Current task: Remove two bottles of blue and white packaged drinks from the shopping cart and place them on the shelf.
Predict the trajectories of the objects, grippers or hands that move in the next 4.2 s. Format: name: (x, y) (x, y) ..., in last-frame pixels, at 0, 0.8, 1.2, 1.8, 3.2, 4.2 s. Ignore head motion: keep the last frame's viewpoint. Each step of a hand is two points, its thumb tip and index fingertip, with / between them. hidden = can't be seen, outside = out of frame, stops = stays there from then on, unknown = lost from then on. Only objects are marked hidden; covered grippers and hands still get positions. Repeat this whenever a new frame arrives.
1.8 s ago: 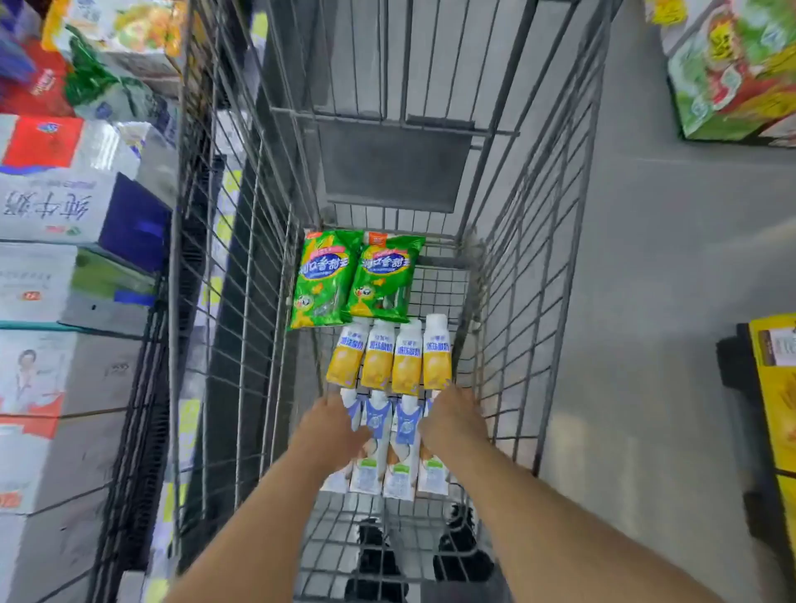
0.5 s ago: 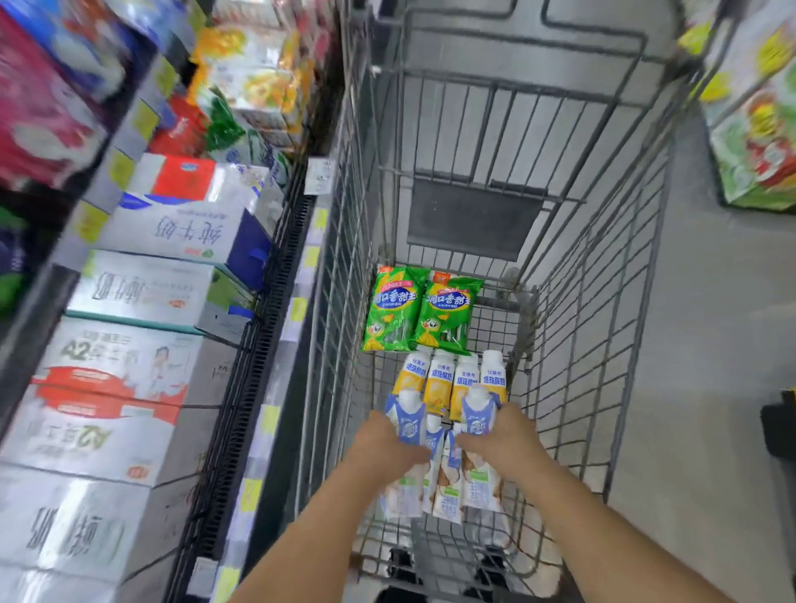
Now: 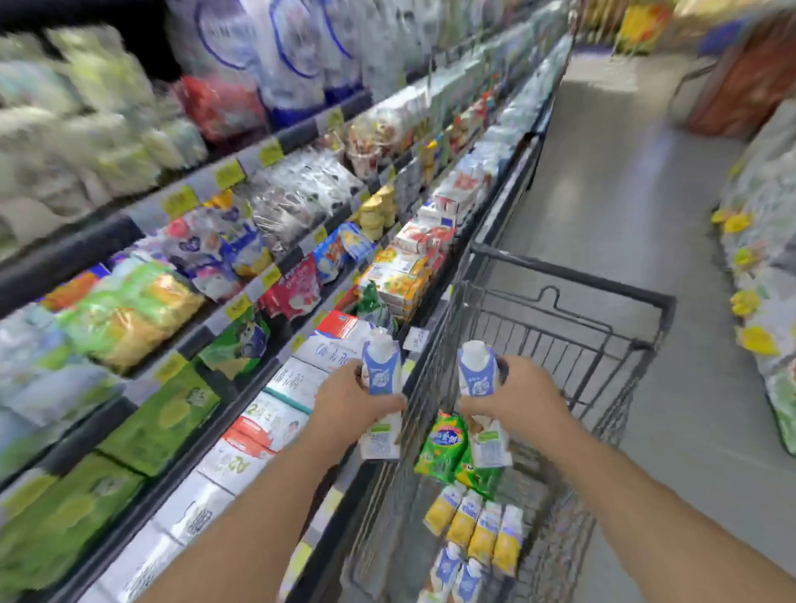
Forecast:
blue and white drink carton: (483, 405) outside hidden hidden hidden hidden

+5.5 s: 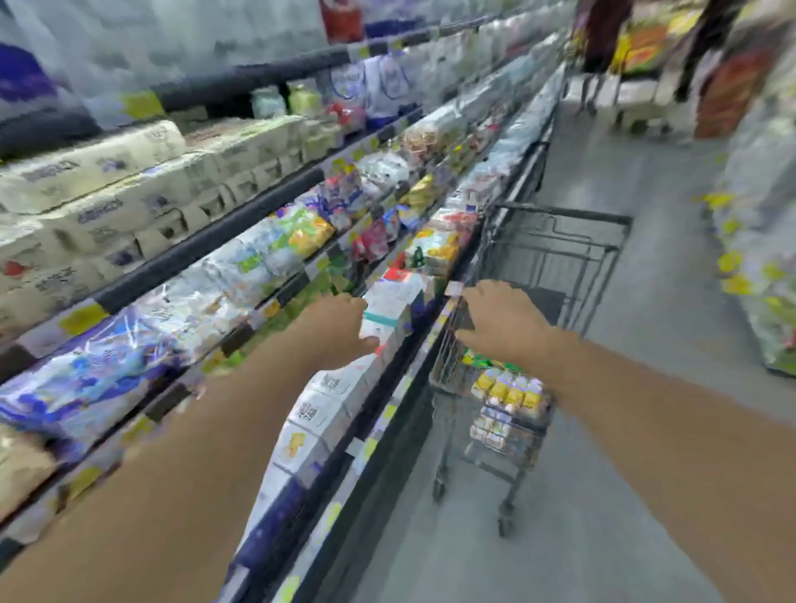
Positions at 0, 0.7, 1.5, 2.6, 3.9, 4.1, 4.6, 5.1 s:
blue and white drink carton: (488, 425) (488, 425) (486, 429) (481, 353) (31, 400) outside outside outside
blue and white drink carton: (486, 438) (486, 438) (501, 449) (521, 373) (146, 320) (16, 401) outside outside
left hand: (378, 339)/(357, 313) (506, 294)/(500, 280) (501, 407)/(488, 402) (484, 335)/(480, 335) (52, 367)/outside outside outside outside
right hand: (455, 331)/(467, 302) (550, 303)/(560, 295) (509, 412)/(514, 417) (508, 342)/(520, 343) (115, 297)/(118, 278) outside outside outside

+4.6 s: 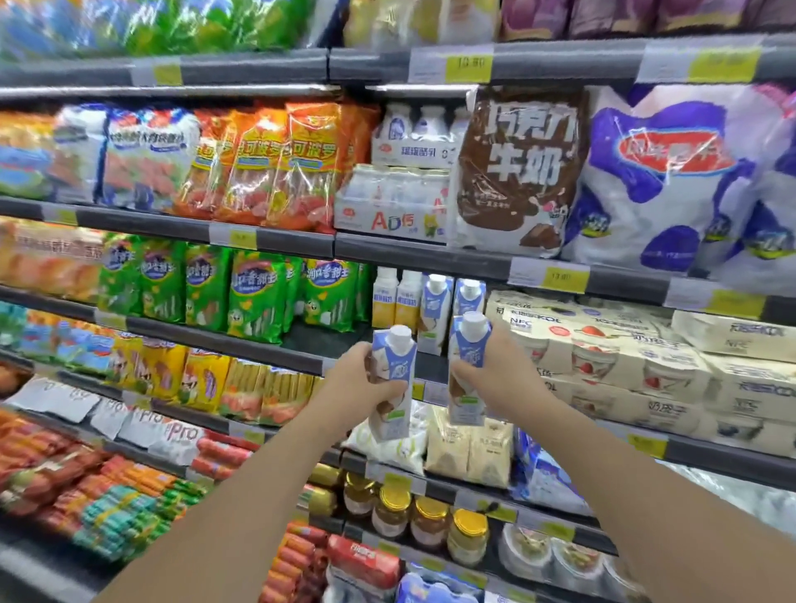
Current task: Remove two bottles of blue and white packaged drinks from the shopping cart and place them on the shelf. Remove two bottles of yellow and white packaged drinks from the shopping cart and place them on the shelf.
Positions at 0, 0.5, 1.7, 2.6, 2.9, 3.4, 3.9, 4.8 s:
blue and white drink carton: (393, 384) (420, 333) (428, 326) hidden hidden hidden hidden hidden
blue and white drink carton: (469, 369) (460, 339) (467, 338) hidden hidden hidden hidden hidden
left hand: (403, 384)/(389, 365) (430, 335)/(420, 316) (432, 333)/(415, 308) outside unknown
right hand: (452, 357)/(474, 336) (450, 326)/(474, 312) (448, 332)/(490, 316) outside unknown

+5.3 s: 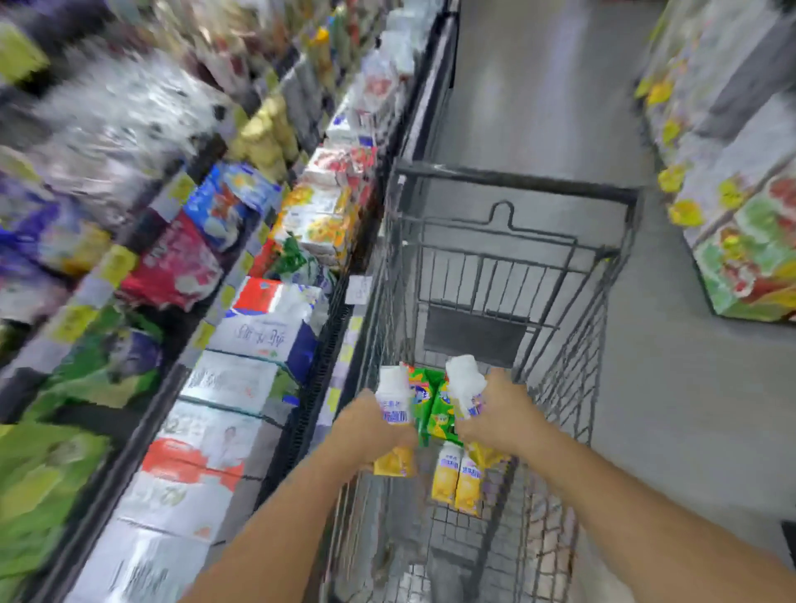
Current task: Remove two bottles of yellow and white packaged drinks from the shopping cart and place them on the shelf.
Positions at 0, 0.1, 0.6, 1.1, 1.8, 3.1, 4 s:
yellow and white drink bottle: (394, 420) (365, 408) hidden hidden hidden hidden hidden
yellow and white drink bottle: (474, 409) (450, 397) outside hidden hidden hidden hidden
left hand: (419, 439)/(399, 426) (393, 430)/(365, 418) unknown
right hand: (459, 427)/(482, 399) (440, 421)/(461, 382) unknown

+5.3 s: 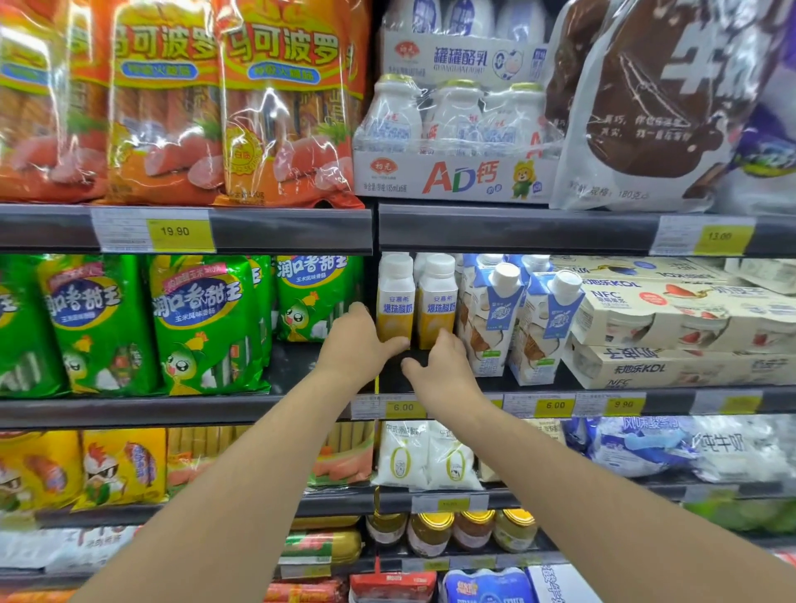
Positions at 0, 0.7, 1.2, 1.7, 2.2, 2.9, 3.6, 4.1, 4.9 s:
left hand: (406, 339)/(367, 318) (595, 469)/(555, 416) outside outside outside outside outside outside outside
right hand: (407, 358)/(428, 340) (644, 495)/(648, 451) outside outside outside outside outside outside outside

